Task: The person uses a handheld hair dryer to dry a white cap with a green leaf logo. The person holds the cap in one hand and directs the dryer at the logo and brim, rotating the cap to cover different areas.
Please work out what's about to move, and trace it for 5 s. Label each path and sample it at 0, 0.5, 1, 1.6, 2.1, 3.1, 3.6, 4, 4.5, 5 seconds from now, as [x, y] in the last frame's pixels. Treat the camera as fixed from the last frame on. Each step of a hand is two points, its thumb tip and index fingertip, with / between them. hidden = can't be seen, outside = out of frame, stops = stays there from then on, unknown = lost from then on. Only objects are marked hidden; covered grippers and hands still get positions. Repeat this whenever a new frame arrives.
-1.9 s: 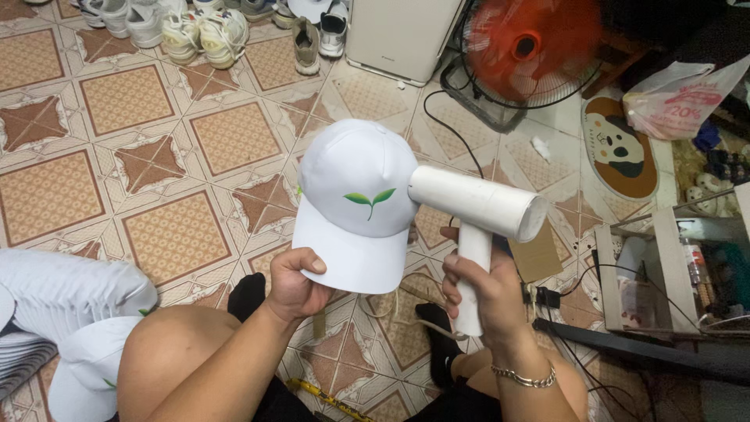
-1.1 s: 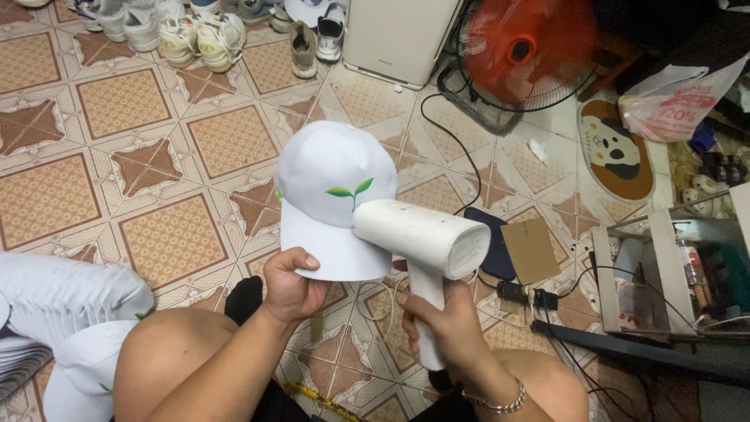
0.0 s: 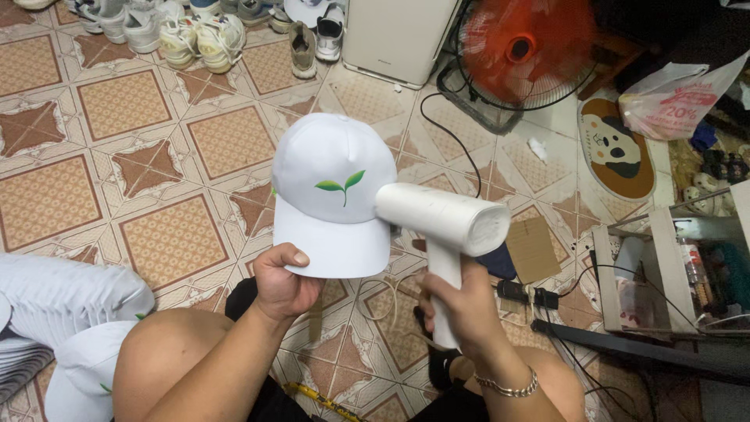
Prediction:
white cap with green leaf logo: [333, 192] [330, 189] [342, 205] [342, 206] [342, 202] [347, 202] [349, 207] [347, 203] [351, 197] [358, 196]
white handheld dryer: [443, 230] [451, 223] [413, 238] [420, 237] [405, 249] [407, 247] [425, 239] [410, 246] [401, 247] [413, 239]
green and brown cloth bundle: hidden [274, 179] [306, 217] [304, 218] [302, 221] [309, 219] [307, 216] [306, 217] [311, 222] [313, 224]
left hand: [301, 257]/[328, 215] [320, 257]/[330, 224] [358, 278]/[362, 262] [354, 276]/[353, 243] [353, 279]/[361, 256] [354, 279]/[350, 244] [354, 280]/[361, 269] [352, 276]/[359, 270] [360, 277]/[330, 224] [361, 281]/[328, 225]
right hand: [420, 279]/[418, 248] [424, 267]/[431, 253] [396, 284]/[400, 280] [395, 286]/[398, 286] [392, 297]/[400, 283] [388, 295]/[396, 280] [410, 290]/[413, 265] [391, 297]/[397, 290] [389, 297]/[397, 281] [396, 284]/[406, 278]

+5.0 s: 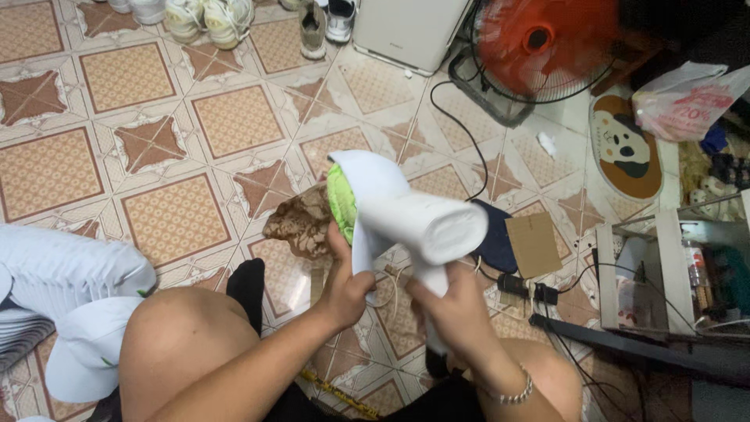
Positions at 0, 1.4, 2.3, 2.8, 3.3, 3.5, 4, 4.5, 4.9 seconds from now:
white cap with green leaf logo: [368, 188] [351, 189] [354, 185] [345, 182] [349, 183] [350, 185] [344, 180] [343, 177] [346, 184]
white handheld dryer: [423, 234] [445, 222] [442, 227] [446, 215] [461, 209] [458, 215] [443, 226] [433, 232] [433, 233]
left hand: [368, 275]/[336, 215] [329, 243]/[349, 207] [324, 241]/[348, 204] [331, 242]/[354, 212] [330, 246]/[354, 217] [328, 245]/[352, 215] [322, 241]/[346, 210] stops
right hand: [404, 280]/[414, 274] [412, 264]/[422, 258] [422, 275]/[424, 249] [429, 256]/[412, 232] [441, 243]/[425, 225] [433, 252]/[418, 233] [422, 272]/[408, 247] [414, 284]/[411, 252] [411, 283]/[408, 253]

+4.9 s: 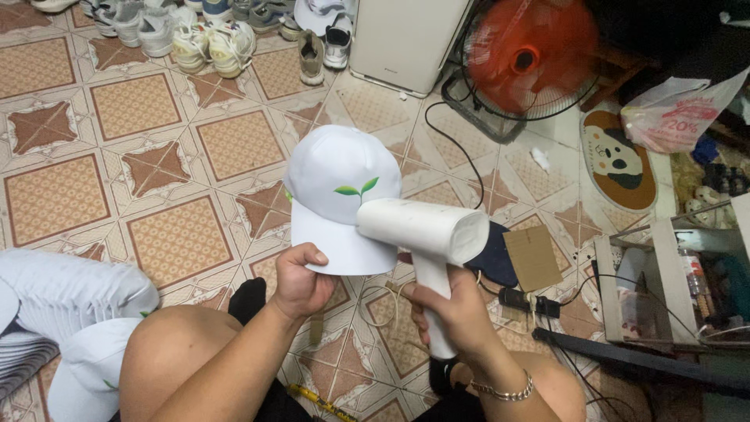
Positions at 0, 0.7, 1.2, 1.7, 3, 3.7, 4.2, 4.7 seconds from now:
white cap with green leaf logo: [342, 197] [340, 192] [351, 201] [351, 195] [346, 185] [418, 412] outside [380, 412]
white handheld dryer: [425, 239] [438, 234] [455, 227] [490, 196] [369, 358] hidden hidden hidden
green and brown cloth bundle: hidden hidden hidden [418, 230] [405, 220] outside outside outside
left hand: [320, 254]/[343, 221] [316, 254]/[342, 224] [320, 259]/[347, 225] [303, 254]/[332, 211] [300, 231]/[326, 197] outside outside outside
right hand: [408, 290]/[403, 261] [424, 280]/[410, 256] [430, 271]/[422, 250] [482, 212]/[468, 224] [367, 293]/[369, 293] outside/[529, 385] outside outside

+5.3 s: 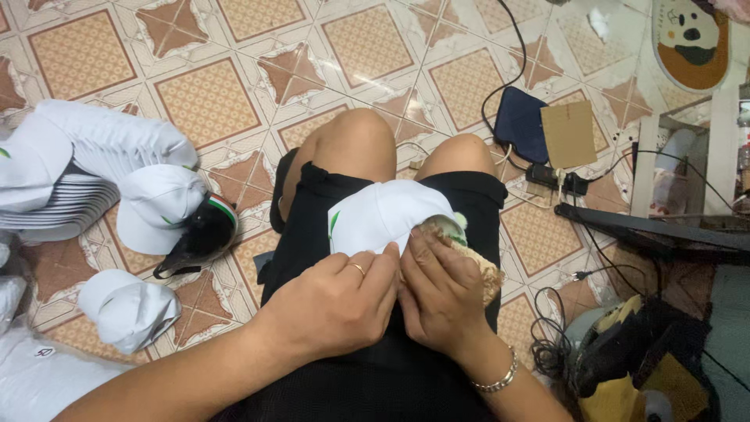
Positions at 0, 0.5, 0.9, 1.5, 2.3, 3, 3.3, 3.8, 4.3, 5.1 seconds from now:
white cap with green leaf logo: [384, 219] [375, 216] [410, 266] [425, 146] [426, 252] [455, 248] [457, 244] [467, 243] [405, 136] [369, 12]
green and brown cloth bundle: [469, 258] [466, 247] hidden hidden [386, 304] [434, 307] [441, 309] [442, 308] hidden hidden
left hand: [379, 288]/[384, 250] [360, 296]/[369, 253] [386, 322]/[348, 230] [381, 165]/[349, 91] [373, 321]/[348, 291] [424, 259]/[428, 224] [420, 234]/[414, 244] [427, 230]/[444, 213] [370, 132]/[365, 116] [309, 30]/[322, 4]
right hand: [401, 282]/[403, 249] [396, 280]/[393, 241] [448, 302]/[460, 242] [495, 193]/[468, 135] [477, 273]/[452, 268] [481, 303]/[479, 281] [483, 297]/[476, 273] [479, 298]/[479, 271] [529, 239]/[473, 211] [431, 83]/[406, 74]

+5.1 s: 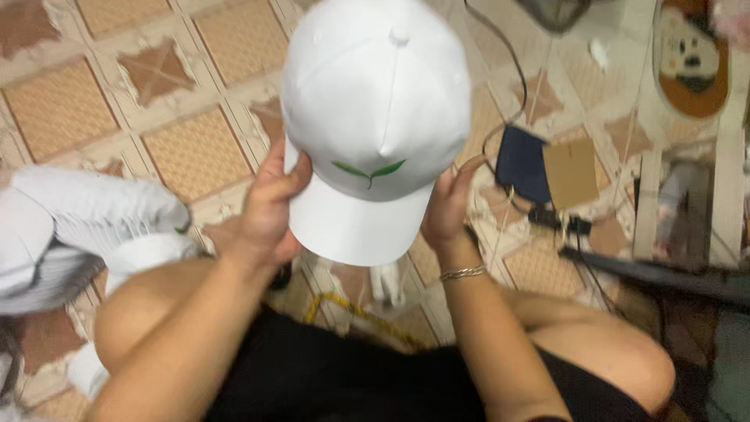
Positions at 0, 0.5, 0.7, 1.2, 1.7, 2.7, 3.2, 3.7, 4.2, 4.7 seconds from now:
white cap with green leaf logo: [373, 129] [300, 111] [290, 105] [298, 38] [389, 45] [388, 46] [461, 127] [447, 140] [424, 124] [358, 83]
white handheld dryer: [386, 284] [389, 268] [386, 266] [677, 130] [735, 111] [659, 123] [710, 100] [698, 101] [623, 97] [626, 125]
left hand: [306, 157]/[320, 119] [253, 140]/[260, 117] [244, 137]/[253, 112] [259, 68]/[259, 41] [335, 55]/[348, 42] [333, 62]/[350, 45] [407, 120]/[414, 82] [367, 96]/[425, 98] [345, 96]/[392, 80] [273, 71]/[324, 40]
right hand: [441, 173]/[411, 152] [381, 263]/[383, 247] [392, 268]/[393, 255] [566, 160]/[527, 117] [563, 172]/[551, 151] [538, 178]/[538, 162] [564, 119]/[563, 123] [539, 133]/[552, 126] [516, 136]/[512, 119] [558, 163]/[530, 167]

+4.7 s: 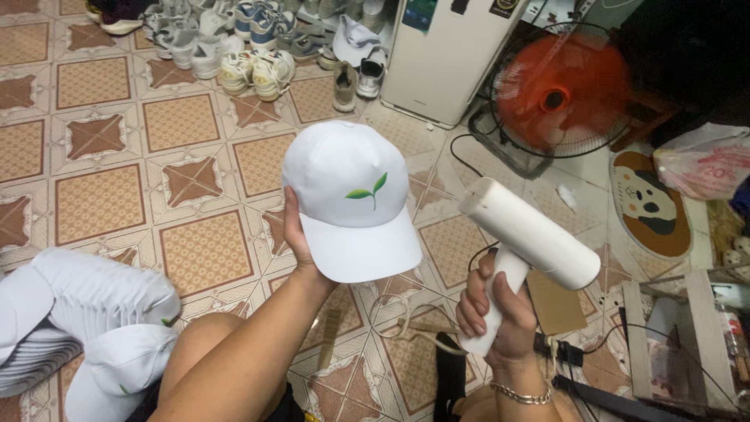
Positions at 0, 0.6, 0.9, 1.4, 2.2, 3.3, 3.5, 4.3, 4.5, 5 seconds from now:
white handheld dryer: [524, 244] [550, 246] [541, 246] [514, 249] [526, 245] [514, 243] [526, 243] [645, 263] [638, 258] [545, 248]
right hand: [505, 272]/[485, 275] [546, 298]/[521, 296] [534, 298]/[510, 294] [469, 277]/[476, 276] [481, 267]/[496, 261] [473, 275]/[493, 263] [480, 274]/[502, 257] [631, 314]/[587, 276] [633, 309]/[582, 269] [530, 278]/[496, 261]

